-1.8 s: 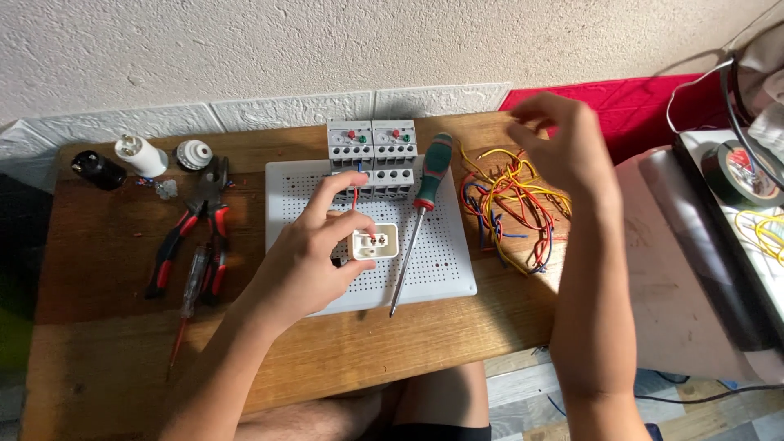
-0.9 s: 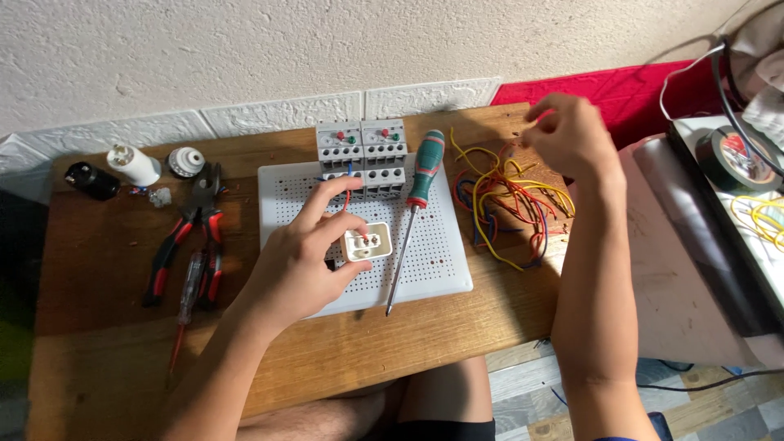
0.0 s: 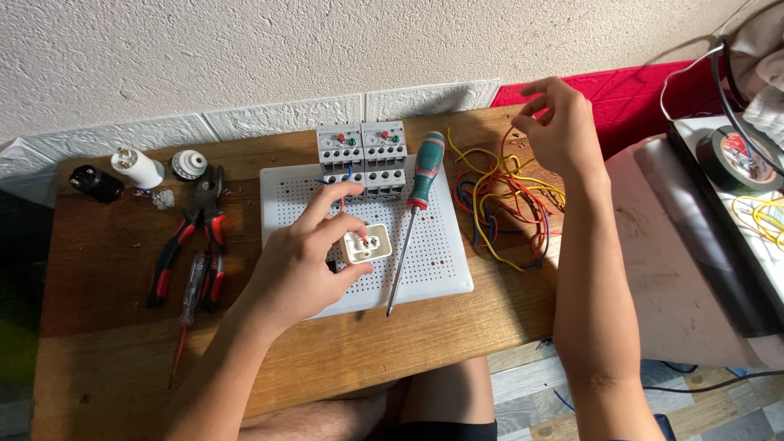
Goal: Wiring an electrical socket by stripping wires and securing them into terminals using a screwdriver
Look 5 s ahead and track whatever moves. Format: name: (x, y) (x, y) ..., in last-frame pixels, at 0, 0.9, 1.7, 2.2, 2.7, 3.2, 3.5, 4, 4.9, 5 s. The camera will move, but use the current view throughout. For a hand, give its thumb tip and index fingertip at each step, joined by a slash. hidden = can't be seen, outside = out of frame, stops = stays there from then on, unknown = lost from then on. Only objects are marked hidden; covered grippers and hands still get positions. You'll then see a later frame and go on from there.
white electrical socket: (366, 243) (365, 243) (366, 246) (367, 248) (366, 254) (364, 260) stops
short red wire: hidden (549, 232) (549, 232) (543, 233) (557, 214) (335, 194) (335, 202) (332, 198) (307, 174) (307, 173)
left hand: (368, 269)/(357, 240) (367, 272)/(354, 241) (361, 265)/(359, 245) (369, 274)/(356, 245) (363, 276)/(362, 247) (338, 220)/(324, 205) (344, 220)/(337, 214) (330, 208)/(332, 207) (296, 191)/(294, 192) (298, 191)/(296, 192)
right hand: (516, 119)/(521, 95) (513, 118)/(513, 98) (518, 196)/(523, 169) (557, 239)/(550, 230) (556, 222)/(555, 224) (362, 206)/(367, 197) (363, 202)/(366, 193) (367, 198)/(367, 194) (353, 214)/(355, 206) (357, 211)/(354, 209)

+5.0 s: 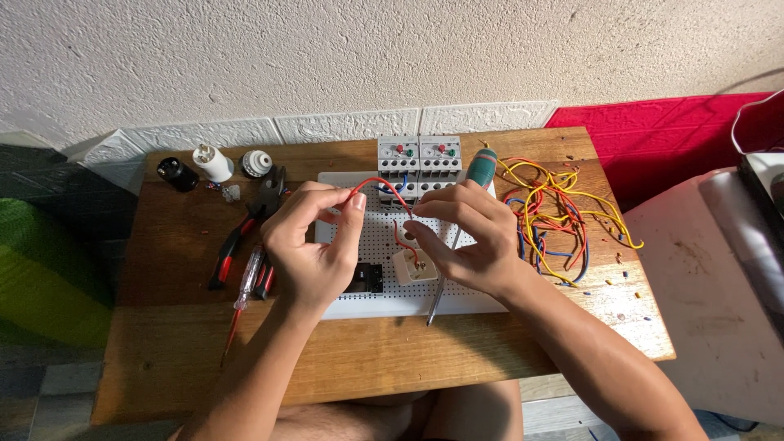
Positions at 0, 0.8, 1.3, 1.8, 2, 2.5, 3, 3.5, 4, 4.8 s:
short red wire: (370, 180) (389, 184) (391, 198) (392, 226) (393, 227) (400, 229) (404, 235) (400, 227) stops
left hand: (358, 196)/(356, 197) (382, 208)/(382, 207) (410, 232)/(389, 198) (399, 225)/(404, 234) (393, 224)/(402, 235) (402, 229)/(407, 240) (408, 235)/(412, 248) (402, 227)/(412, 236) (402, 227)/(408, 232) (406, 231)/(409, 238)
right hand: (410, 220)/(409, 217) (437, 189)/(439, 190) (438, 188)/(439, 189) (418, 213)/(415, 216) (417, 216)/(415, 219) (421, 215)/(418, 219) (424, 217)/(419, 224) (420, 216)/(415, 219) (418, 210)/(411, 211) (421, 212)/(408, 219)

